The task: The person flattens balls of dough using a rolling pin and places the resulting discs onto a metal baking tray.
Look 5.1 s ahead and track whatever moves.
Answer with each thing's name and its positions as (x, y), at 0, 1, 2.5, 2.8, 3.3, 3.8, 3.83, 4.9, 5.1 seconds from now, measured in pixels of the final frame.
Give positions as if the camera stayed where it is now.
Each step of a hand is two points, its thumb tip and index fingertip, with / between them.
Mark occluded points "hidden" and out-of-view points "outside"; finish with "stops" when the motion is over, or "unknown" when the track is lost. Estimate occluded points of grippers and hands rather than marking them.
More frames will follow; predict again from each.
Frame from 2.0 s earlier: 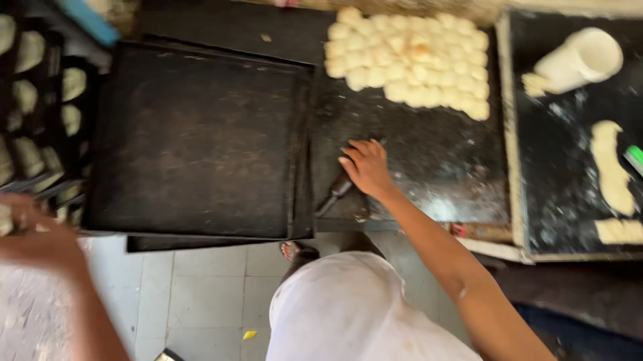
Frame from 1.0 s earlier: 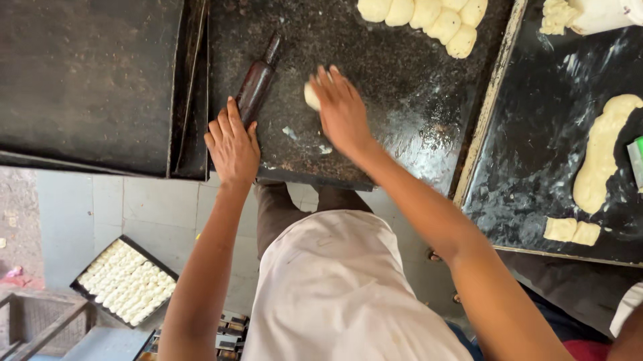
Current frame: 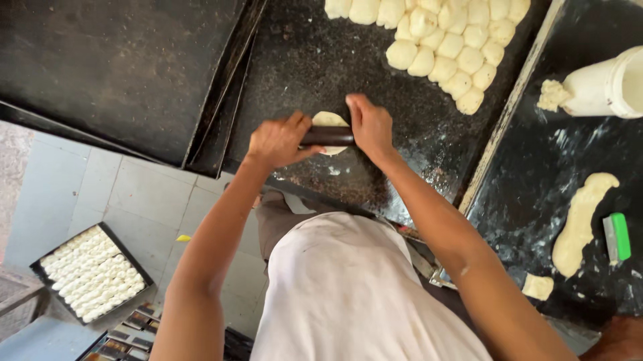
dark wooden rolling pin: (323, 135) (281, 118) (287, 117) (288, 118) (321, 134) (321, 119) (321, 133) (285, 124) (288, 121)
piece of pale dough: (328, 132) (201, 144) (165, 135) stops
piece of pale dough: (402, 54) (402, 54) (358, 108) (336, 140) (323, 143) (323, 143) (323, 143) (178, 91) (178, 78)
left hand: (319, 147)/(302, 120) (270, 150)/(259, 132) (286, 141)/(263, 121) (285, 144)/(263, 122) (308, 153)/(291, 126) (314, 123)/(294, 97) (314, 132)/(296, 103) (270, 150)/(260, 133) (270, 154)/(263, 132)
right hand: (350, 96)/(348, 91) (207, 135)/(205, 136) (358, 120)/(352, 103) (327, 161)/(329, 124) (339, 109)/(343, 112) (347, 99)/(349, 99) (347, 107)/(349, 105) (137, 63)/(147, 61) (110, 88)/(118, 62)

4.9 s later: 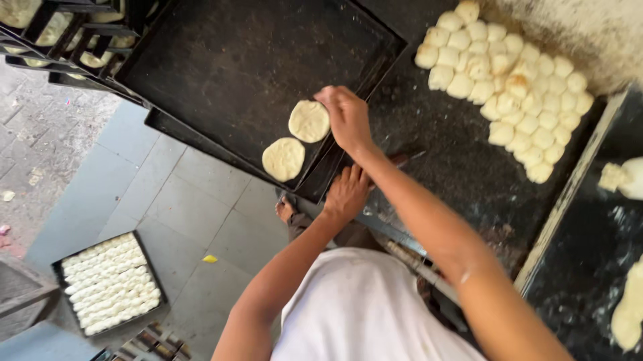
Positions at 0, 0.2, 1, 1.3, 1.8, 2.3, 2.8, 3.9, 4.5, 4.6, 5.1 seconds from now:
dark wooden rolling pin: (390, 164) (393, 162) (397, 152) (399, 151) (400, 154) (425, 201) (420, 202) (386, 143) (398, 160) (395, 157) (393, 150)
piece of pale dough: (500, 132) (500, 132) (448, 163) (428, 156) (415, 182) (329, 70) stops
piece of pale dough: hidden hidden (486, 106) (486, 106) (486, 106) (486, 106) (486, 106) (486, 106) (491, 118) (449, 161) (408, 148)
left hand: (370, 184)/(364, 168) (368, 187)/(367, 168) (391, 172)/(376, 151) (392, 173)/(377, 151) (392, 177)/(380, 154) (418, 203)/(416, 176) (409, 205)/(402, 179) (366, 173)/(359, 153) (390, 178)/(376, 156) (389, 175)/(375, 154) (386, 172)/(371, 150)
right hand: (319, 99)/(317, 97) (294, 114)/(301, 95) (476, 180)/(485, 161) (454, 171)/(455, 155) (410, 216)/(435, 178) (457, 185)/(455, 184) (463, 188)/(470, 174) (344, 100)/(344, 86) (525, 137)/(524, 123) (488, 176)/(490, 162) (437, 170)/(427, 153)

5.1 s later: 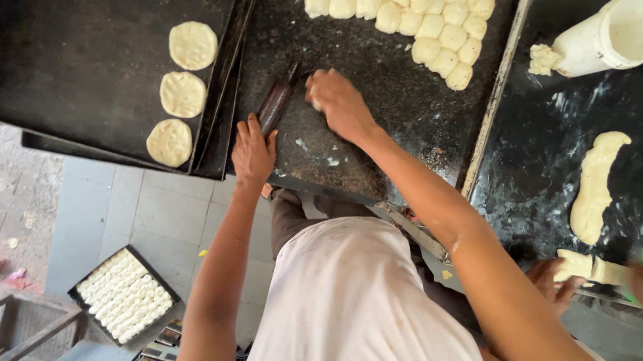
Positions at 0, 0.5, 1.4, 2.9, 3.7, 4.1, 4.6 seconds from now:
dark wooden rolling pin: (272, 108) (272, 113) (306, 103) (263, 107) (265, 103) (279, 92) (313, 101)
piece of pale dough: (318, 97) (313, 111) (199, 2) stops
piece of pale dough: (318, 6) (318, 6) (318, 6) outside (318, 115) (322, 113) (320, 127)
left hand: (274, 133)/(249, 117) (274, 136)/(251, 117) (297, 113)/(277, 92) (263, 132)/(243, 111) (264, 133)/(241, 115) (281, 113)/(257, 105) (304, 93)/(283, 87)
right hand: (330, 112)/(310, 98) (323, 115)/(305, 100) (325, 63)/(325, 58) outside (310, 134)/(311, 90) (292, 133)/(299, 109) (340, 66)/(337, 61)

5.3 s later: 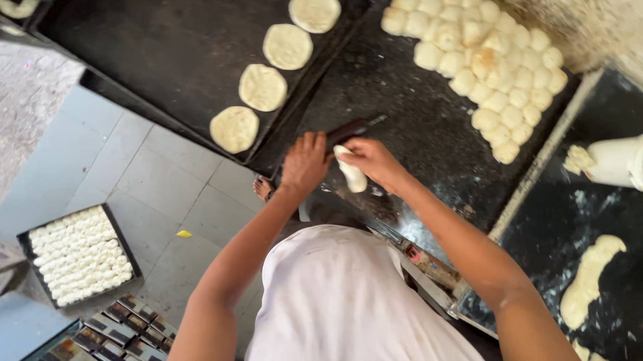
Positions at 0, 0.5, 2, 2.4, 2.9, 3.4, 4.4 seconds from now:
dark wooden rolling pin: (342, 134) (341, 138) (356, 130) (375, 150) (368, 181) (331, 121) (336, 129)
piece of pale dough: (351, 168) (193, 98) (193, 86) stops
piece of pale dough: (428, 55) (428, 55) (384, 159) (375, 162) (375, 162) (343, 147) (219, 41)
left hand: (331, 156)/(320, 137) (327, 160)/(323, 136) (345, 155)/(333, 130) (361, 165)/(347, 143) (360, 186)/(352, 159) (328, 146)/(313, 128) (330, 149)/(320, 127)
right hand: (340, 154)/(339, 152) (207, 95)/(190, 89) (379, 180)/(395, 146) (402, 145)/(402, 135) (401, 161)/(403, 152) (333, 134)/(331, 128) (320, 40)/(326, 27)

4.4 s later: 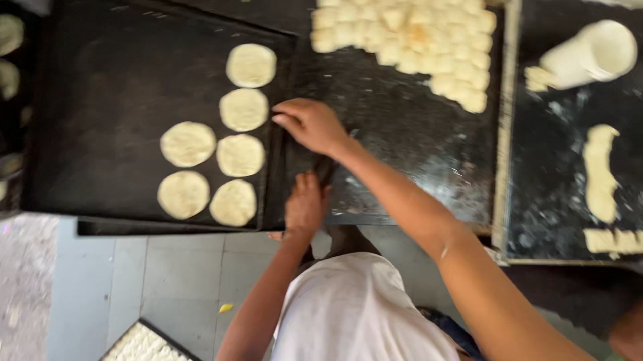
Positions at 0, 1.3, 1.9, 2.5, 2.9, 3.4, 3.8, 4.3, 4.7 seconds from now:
dark wooden rolling pin: (325, 168) (333, 158) (374, 170) (377, 186) (322, 165) (319, 171) (323, 168) (337, 160) (338, 159)
piece of pale dough: hidden (373, 161) (369, 163) (369, 163) (359, 170) (187, 104) (190, 100) stops
piece of pale dough: hidden hidden hidden hidden hidden hidden hidden (407, 39) (388, 138)
left hand: (329, 188)/(310, 174) (338, 176)/(313, 168) (369, 188)/(348, 169) (366, 193)/(350, 174) (325, 180)/(301, 174) (324, 185)/(303, 171) (327, 189)/(306, 172) (336, 181)/(316, 167) (338, 180)/(318, 168)
right hand: (279, 114)/(278, 100) (382, 169)/(372, 145) (390, 143)/(388, 140) (393, 150)/(390, 140) (347, 168)/(347, 164) (208, 97)/(188, 94) (303, 100)/(294, 86) (407, 38)/(410, 25) (391, 151)/(387, 132)

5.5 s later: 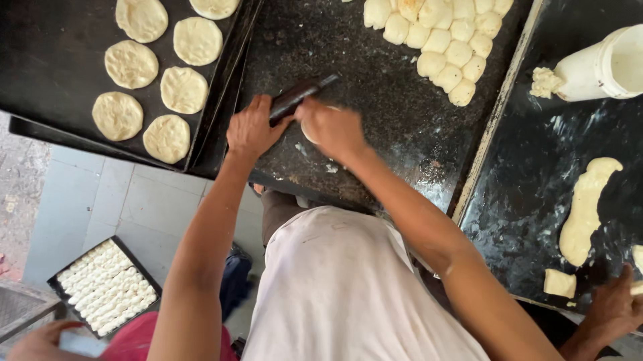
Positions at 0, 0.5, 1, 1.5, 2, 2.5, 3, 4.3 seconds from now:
dark wooden rolling pin: (291, 100) (318, 122) (257, 105) (252, 113) (274, 105) (276, 104) (279, 105) (255, 121)
piece of pale dough: (318, 125) (320, 129) (305, 126) outside outside stops
piece of pale dough: outside outside outside outside outside (339, 103) (329, 121) (299, 130)
left hand: (292, 118)/(267, 104) (310, 127)/(292, 100) (258, 127)/(235, 112) (254, 127)/(235, 105) (265, 133)/(247, 109) (273, 130)/(251, 111) (277, 132)/(255, 111) (255, 141)/(237, 125)
right hand: (302, 116)/(313, 110) (342, 91)/(340, 84) (285, 119)/(288, 113) outside outside (340, 109)/(337, 86) (300, 160)/(316, 119) (262, 125)/(262, 122)

